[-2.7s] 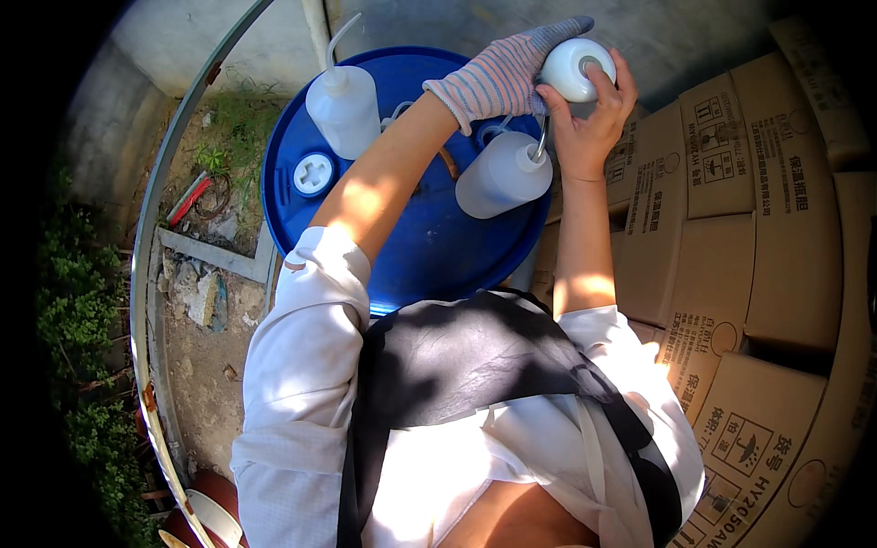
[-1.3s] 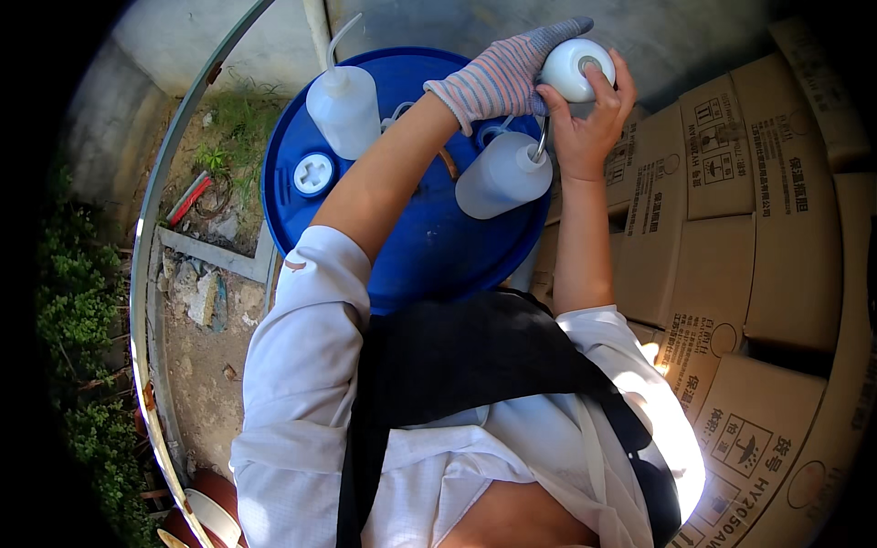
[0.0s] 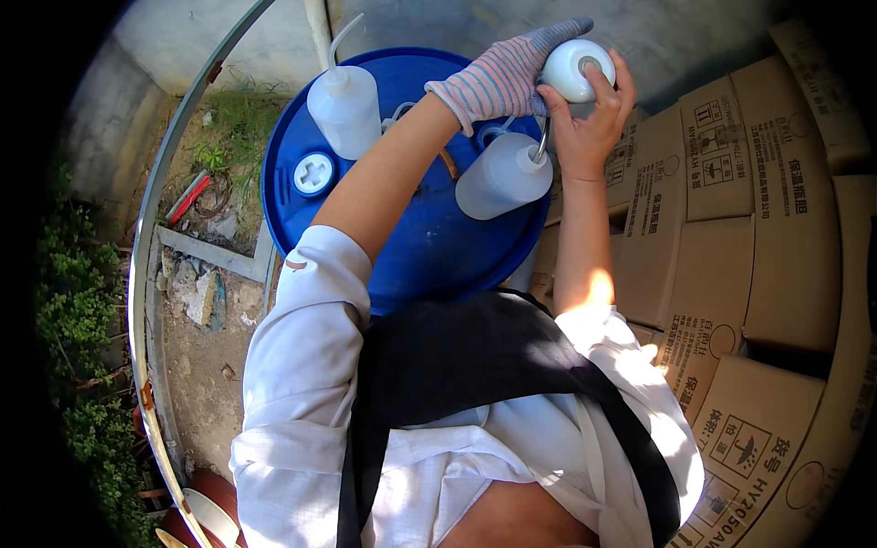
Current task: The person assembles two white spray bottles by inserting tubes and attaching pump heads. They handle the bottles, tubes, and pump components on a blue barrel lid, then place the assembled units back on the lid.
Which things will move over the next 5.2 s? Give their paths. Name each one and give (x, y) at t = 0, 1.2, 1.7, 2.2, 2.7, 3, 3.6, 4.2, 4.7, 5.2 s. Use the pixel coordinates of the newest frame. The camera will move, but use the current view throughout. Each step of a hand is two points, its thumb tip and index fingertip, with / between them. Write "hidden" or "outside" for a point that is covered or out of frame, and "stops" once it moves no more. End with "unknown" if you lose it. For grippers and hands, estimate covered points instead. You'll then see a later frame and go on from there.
left hand: (559, 95)/(588, 29) (557, 97)/(588, 30) (558, 95)/(588, 30) (557, 94)/(586, 29) (559, 98)/(586, 29) (561, 101)/(587, 29) (567, 98)/(594, 24) (587, 80)/(598, 15) (587, 91)/(596, 7) (589, 93)/(595, 6)

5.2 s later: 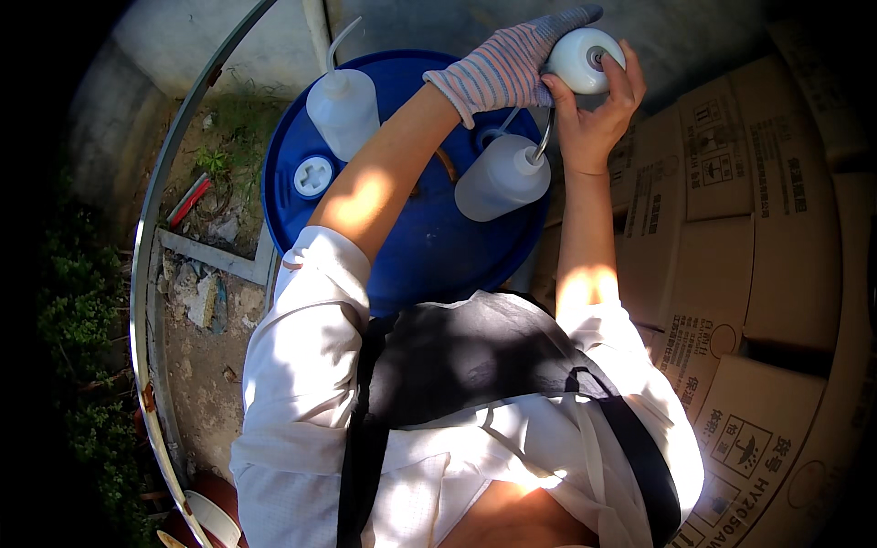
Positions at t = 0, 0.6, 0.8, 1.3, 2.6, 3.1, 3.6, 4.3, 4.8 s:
white electric water pump: (584, 62) (582, 63) (578, 66) (577, 75) (552, 93) (590, 56) (653, 6) (655, 19) (572, 79)
left hand: (585, 94)/(591, 7) (578, 95)/(586, 11) (571, 99)/(574, 10) (448, 170)/(403, 91) (369, 273)/(346, 247) (367, 272)/(347, 247) (369, 271)/(349, 249) (446, 241)/(407, 185) (518, 211)/(487, 140)
right hand: (533, 77)/(603, 58) (534, 78)/(603, 60) (533, 79)/(600, 61) (547, 79)/(612, 65) (542, 76)/(589, 61) (590, 29)/(631, 20) outside outside (572, 62)/(607, 48)

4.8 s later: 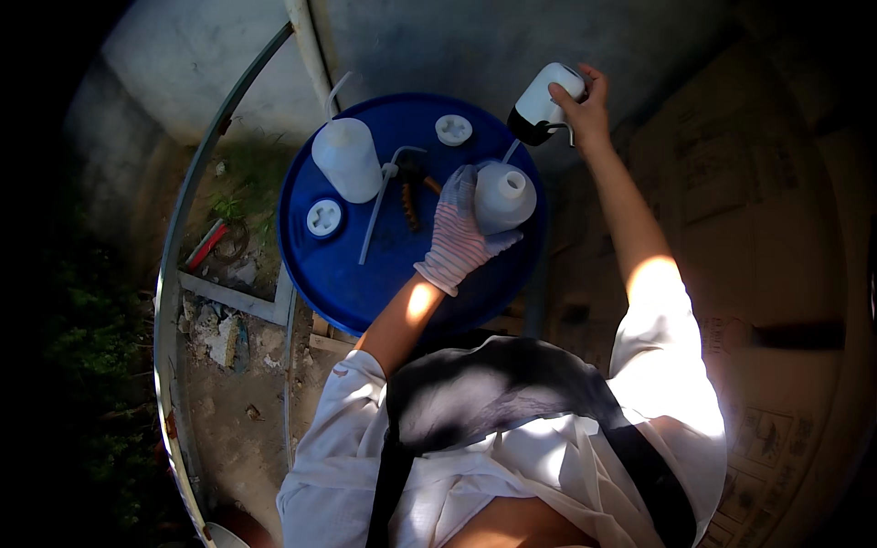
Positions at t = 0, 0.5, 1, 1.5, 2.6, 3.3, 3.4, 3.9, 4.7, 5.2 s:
white electric water pump: (544, 103) (509, 136) (503, 145) (500, 146) (491, 145) stops
translucent white plastic bottle: (502, 199) (481, 212) (461, 230) (461, 240) (459, 238) (395, 273) (394, 274) (398, 270) (411, 255) (403, 263)
nozzle cap with dip tube: (389, 171) (389, 171) (389, 171) (389, 171) (389, 171) (393, 168) (394, 161) (522, 82) (413, 237) (387, 265)
left hand: (513, 235)/(476, 171) (505, 242)/(460, 182) (486, 265)/(426, 201) (489, 269)/(436, 207) (483, 265)/(434, 212) (434, 293)/(340, 267) (434, 292)/(337, 263) (435, 284)/(343, 259) (444, 279)/(367, 236) (437, 285)/(354, 243)
right hand: (546, 86)/(579, 67) (493, 144)/(515, 109) (491, 152)/(507, 120) (493, 145)/(501, 118) (552, 192)/(584, 168) (401, 174)/(383, 158) (405, 166)/(388, 150) (548, 84)/(522, 49) (442, 266)/(418, 281) (423, 259)/(396, 239)

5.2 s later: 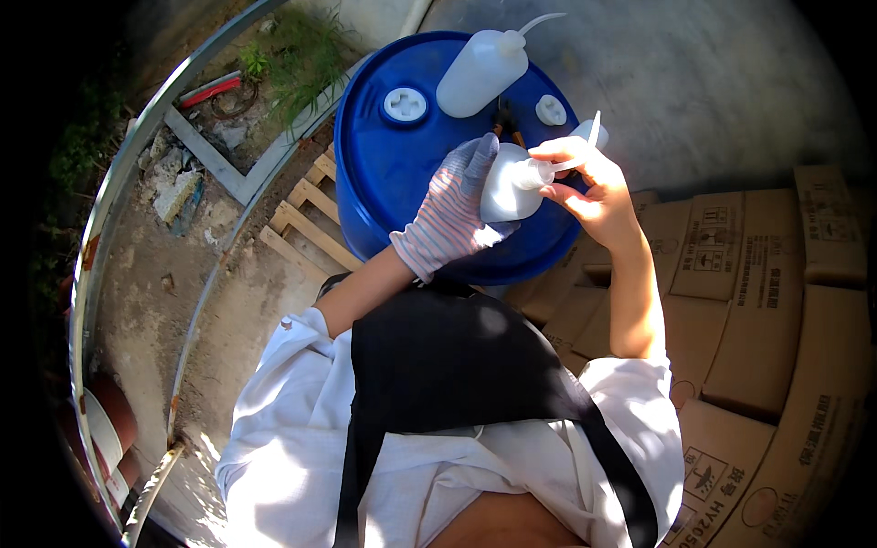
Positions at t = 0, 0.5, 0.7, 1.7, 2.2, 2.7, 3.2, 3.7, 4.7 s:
translucent white plastic bottle: (511, 184) (506, 184) (509, 186) (504, 184) (503, 183) (473, 125) (401, 65) (428, 84) (426, 70)
nozzle cap with dip tube: (539, 173) (528, 172) (532, 175) (529, 173) (525, 172) (501, 94) (440, 15) (463, 38) (438, 31)
left hand: (513, 223)/(498, 137) (512, 222)/(493, 131) (515, 225)/(494, 137) (510, 221)/(484, 134) (510, 218)/(484, 132) (490, 166)/(416, 67) (329, 150)/(276, 132) (416, 133)/(383, 73) (419, 114)/(357, 52)
right hand: (540, 190)/(538, 159) (528, 198)/(529, 161) (525, 204)/(529, 154) (513, 193)/(516, 146) (511, 188)/(513, 156) (486, 106)/(490, 80) (420, 24)/(435, 6) (439, 44)/(457, 31) (489, 49)/(519, 42)

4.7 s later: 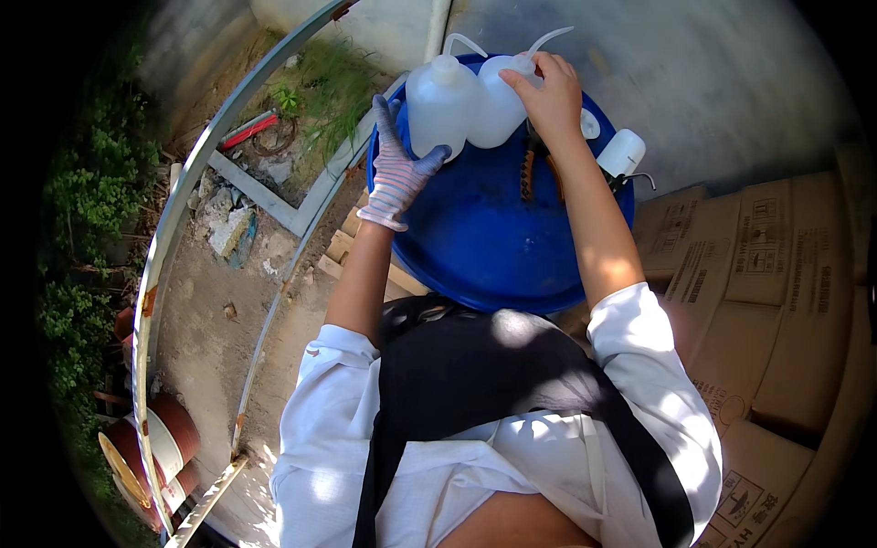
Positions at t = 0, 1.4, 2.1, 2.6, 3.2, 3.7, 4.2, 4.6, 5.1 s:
white electric water pump: (618, 159) (618, 159) (618, 159) (618, 159) (618, 159) (618, 159) (618, 159) (605, 155) (649, 130)
translucent white plastic bottle: (499, 103) (574, 220) (563, 222) (549, 223) (543, 226) (525, 228) (501, 236) (562, 230) (605, 218)
nozzle cap with dip tube: (523, 64) (608, 197) (603, 197) (590, 196) (713, 141) (671, 102) (543, 129) (558, 128) (558, 128)
left hand: (447, 153)/(372, 100) (571, 264)/(536, 161) (567, 268)/(514, 162) (554, 269)/(498, 166) (539, 270)/(502, 167) (535, 274)/(476, 170) (526, 281)/(435, 190) (566, 283)/(506, 171) (604, 254)/(576, 148)
right hand: (502, 76)/(532, 62) (603, 214)/(615, 166) (596, 216)/(596, 143) (577, 216)/(580, 143) (692, 148)/(681, 109) (673, 100)/(663, 91) (538, 125)/(552, 114) (626, 132)/(629, 117) (658, 116)/(681, 109)

